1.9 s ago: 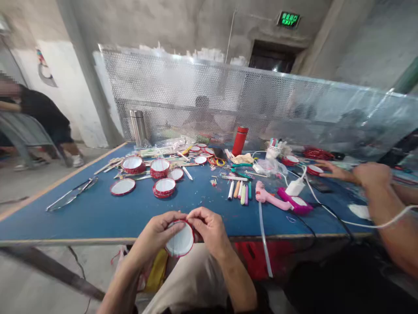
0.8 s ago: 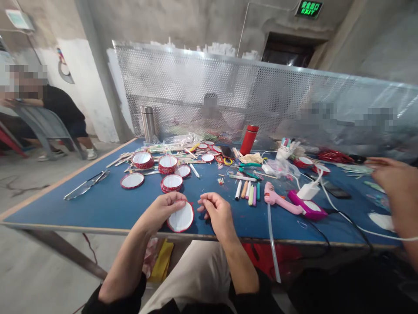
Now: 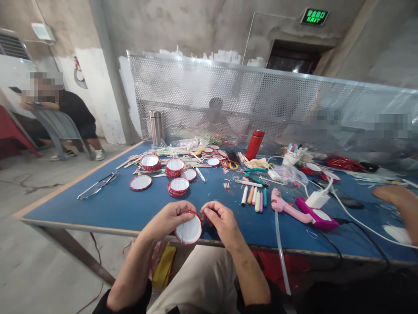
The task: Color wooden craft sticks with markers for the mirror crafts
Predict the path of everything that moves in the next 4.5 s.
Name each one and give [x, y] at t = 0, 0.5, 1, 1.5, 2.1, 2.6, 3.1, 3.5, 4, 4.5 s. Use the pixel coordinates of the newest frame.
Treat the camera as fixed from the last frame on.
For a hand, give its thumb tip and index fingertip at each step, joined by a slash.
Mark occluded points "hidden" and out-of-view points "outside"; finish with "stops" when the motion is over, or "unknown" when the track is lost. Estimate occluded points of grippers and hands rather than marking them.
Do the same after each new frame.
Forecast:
round red-rimmed mirror: [189, 229] [188, 236] [187, 232] [190, 224] [187, 221] [186, 220] [185, 219] [187, 228] [199, 211] [203, 210]
left hand: [196, 215]/[194, 217] [198, 224]/[197, 225] [196, 219]/[193, 217] [196, 209]/[191, 211] [190, 206]/[185, 207] [188, 204]/[184, 207] [187, 204]/[183, 205] [190, 214]/[191, 207] [195, 218]/[192, 204] [194, 225]/[196, 198]
right hand: [205, 210]/[200, 213] [202, 212]/[200, 217] [202, 205]/[201, 208] [204, 220]/[200, 226] [200, 231]/[198, 239] [200, 230]/[199, 237] [209, 227]/[208, 227] [195, 220]/[194, 223] [206, 208]/[210, 212] [210, 207]/[213, 212]

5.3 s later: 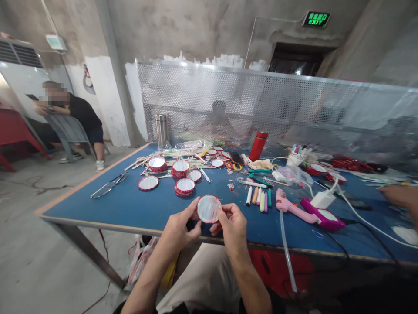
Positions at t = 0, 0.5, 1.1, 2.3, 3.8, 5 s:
round red-rimmed mirror: [210, 209] [209, 209] [202, 217] stops
left hand: [198, 224]/[202, 198] [199, 222]/[201, 197] [201, 210]/[198, 194] [196, 208]/[198, 209] [191, 210]/[198, 209] [193, 209]/[197, 209]
right hand: [217, 205]/[220, 210] [217, 205]/[220, 211] [209, 214]/[210, 218] [210, 217]/[208, 220] stops

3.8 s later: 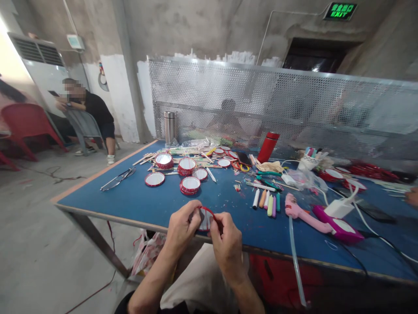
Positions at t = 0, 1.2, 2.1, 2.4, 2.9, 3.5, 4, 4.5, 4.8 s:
round red-rimmed mirror: [206, 219] [205, 219] [212, 208] [212, 210] stops
left hand: [196, 210]/[203, 209] [197, 209]/[202, 209] [212, 234]/[206, 191] [211, 231]/[207, 194] [206, 226]/[206, 195] [203, 227]/[205, 197] stops
right hand: [215, 220]/[212, 220] [215, 219]/[212, 221] [220, 206]/[223, 211] stops

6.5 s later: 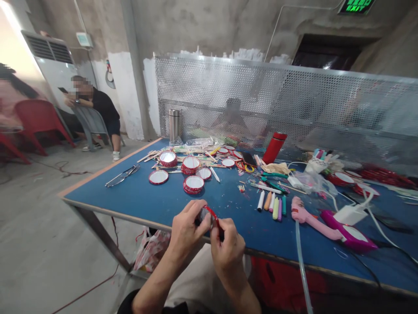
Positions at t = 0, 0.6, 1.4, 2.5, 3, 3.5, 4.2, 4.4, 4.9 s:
round red-rimmed mirror: [209, 218] [209, 218] [210, 220] [208, 216] [212, 208] stops
left hand: [206, 213]/[209, 207] [203, 211]/[209, 206] [205, 208]/[208, 213] [196, 203]/[200, 197] [213, 226]/[207, 193] [208, 222]/[201, 191] [204, 225]/[203, 193] [204, 224]/[203, 193] [208, 225]/[204, 192]
right hand: [218, 223]/[215, 221] [218, 224]/[215, 223] [216, 225]/[213, 223] [219, 220]/[217, 220] [222, 205]/[223, 210] stops

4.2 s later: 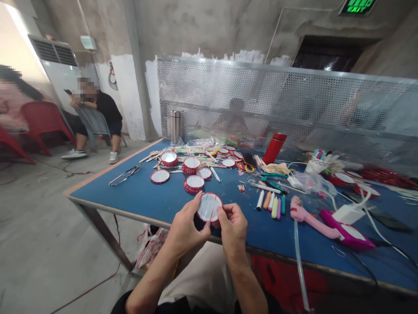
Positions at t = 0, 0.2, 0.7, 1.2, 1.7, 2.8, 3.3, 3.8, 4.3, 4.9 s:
round red-rimmed mirror: [210, 207] [210, 208] [210, 208] [210, 207] [209, 208] [220, 211] stops
left hand: [204, 223]/[203, 191] [203, 221]/[202, 192] [207, 222]/[204, 191] [205, 223]/[202, 193] [209, 221]/[203, 190] [208, 197]/[214, 198] [209, 197]/[214, 197] [220, 200]/[219, 202] [220, 200]/[219, 204] [219, 201]/[218, 206]
right hand: [218, 205]/[220, 211] [218, 205]/[220, 211] [220, 205]/[221, 211] [219, 205]/[221, 211] [219, 205]/[221, 211] [261, 178]/[257, 183] [241, 185]/[243, 183] [261, 174]/[262, 172] [255, 175]/[256, 171] [261, 176]/[262, 173]

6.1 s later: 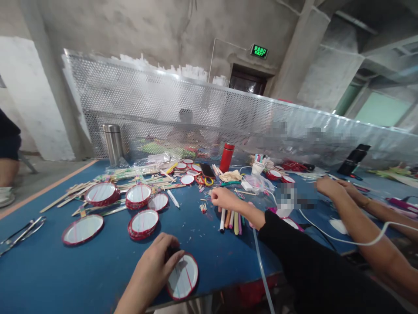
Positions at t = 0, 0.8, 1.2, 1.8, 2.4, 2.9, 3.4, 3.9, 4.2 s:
round red-rimmed mirror: [182, 276] [177, 276] [167, 285] [165, 300] [164, 303] [162, 297] [164, 283] stops
light blue rubber band: hidden [204, 211] [187, 244] [181, 262] [179, 264] [180, 256] [175, 262] [168, 274] [169, 274]
left hand: [180, 248]/[179, 250] [173, 252]/[175, 253] [173, 255]/[181, 255] [175, 266]/[181, 264] [176, 267]/[175, 270] [175, 261]/[172, 265] [168, 251]/[167, 255] [164, 249]/[164, 255] [163, 249]/[163, 254]
right hand: [214, 200]/[212, 201] [209, 209]/[206, 211] [192, 248]/[190, 251] [182, 265]/[181, 269] [182, 264]/[180, 270] [185, 253]/[187, 256] [183, 276]/[179, 283] [177, 289]/[176, 295] [178, 284]/[178, 291]

